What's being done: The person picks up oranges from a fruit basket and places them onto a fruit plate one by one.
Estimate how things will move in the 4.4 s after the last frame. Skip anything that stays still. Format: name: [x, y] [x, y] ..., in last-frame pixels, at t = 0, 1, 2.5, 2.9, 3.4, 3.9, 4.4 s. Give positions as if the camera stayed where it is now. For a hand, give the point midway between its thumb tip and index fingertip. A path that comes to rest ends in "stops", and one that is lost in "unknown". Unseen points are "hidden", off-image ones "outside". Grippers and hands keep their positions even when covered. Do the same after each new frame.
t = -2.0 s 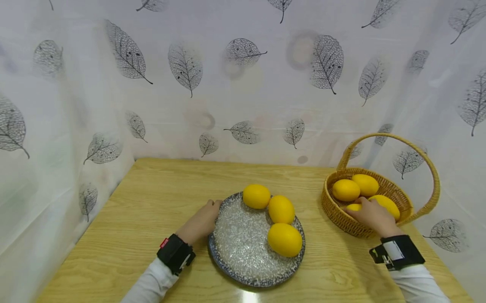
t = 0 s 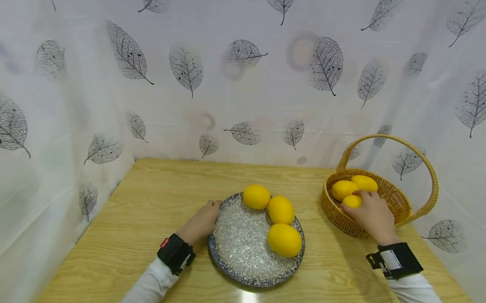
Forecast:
yellow-orange oval fruit: [355, 204] [334, 191] [241, 202] [234, 208] [231, 211] stops
right hand: [348, 202] [327, 188] [233, 201] [225, 207] [222, 211] stops

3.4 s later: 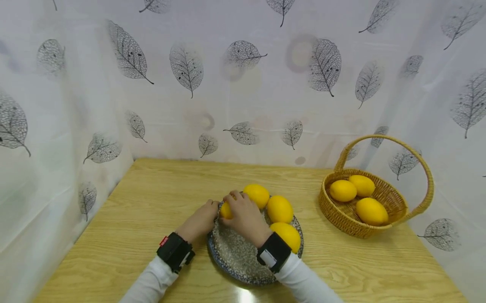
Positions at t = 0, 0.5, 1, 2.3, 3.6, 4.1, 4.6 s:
right hand: [222, 210] [222, 208] [221, 207] [222, 210] [228, 209] [259, 198] [292, 183]

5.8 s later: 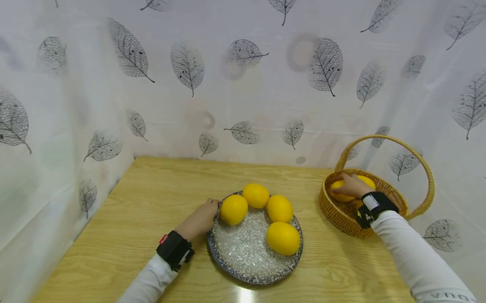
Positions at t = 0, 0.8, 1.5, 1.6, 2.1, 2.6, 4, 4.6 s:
yellow-orange oval fruit: [342, 190] [343, 191] [342, 192] [342, 192] [344, 192] [342, 188] [290, 196] [260, 210]
right hand: [335, 185] [336, 188] [335, 189] [335, 189] [337, 188] [338, 184] [283, 195] [253, 210]

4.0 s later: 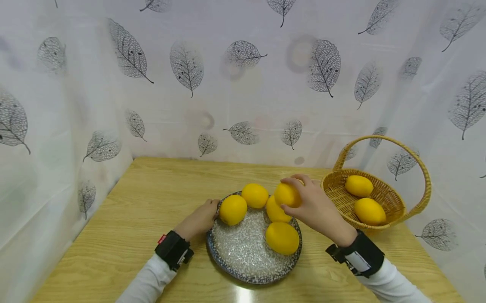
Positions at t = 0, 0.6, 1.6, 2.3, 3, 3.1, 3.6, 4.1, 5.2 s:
yellow-orange oval fruit: [289, 196] [259, 210] [252, 223] stops
right hand: [282, 195] [253, 210] [246, 224] [248, 223] [248, 223] [248, 224] [249, 220] [257, 212] [305, 181]

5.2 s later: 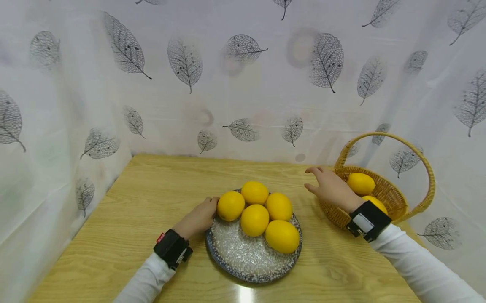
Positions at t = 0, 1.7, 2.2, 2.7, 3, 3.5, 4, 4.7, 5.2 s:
yellow-orange oval fruit: [373, 207] [367, 206] [363, 202] [362, 203] [361, 204] [359, 203] [345, 189] [313, 197] [290, 215]
right hand: [306, 179] [362, 200] [353, 195] unknown

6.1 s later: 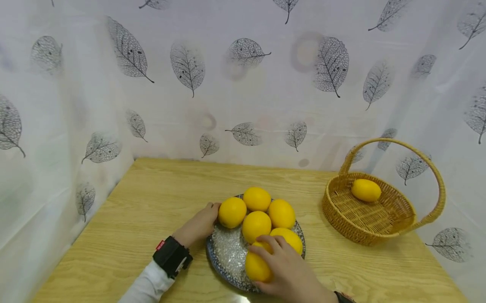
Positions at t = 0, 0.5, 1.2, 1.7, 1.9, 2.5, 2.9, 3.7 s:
right hand: [249, 267] [248, 270] [247, 269] [246, 266] [246, 261] [255, 242] [272, 214] [322, 176]

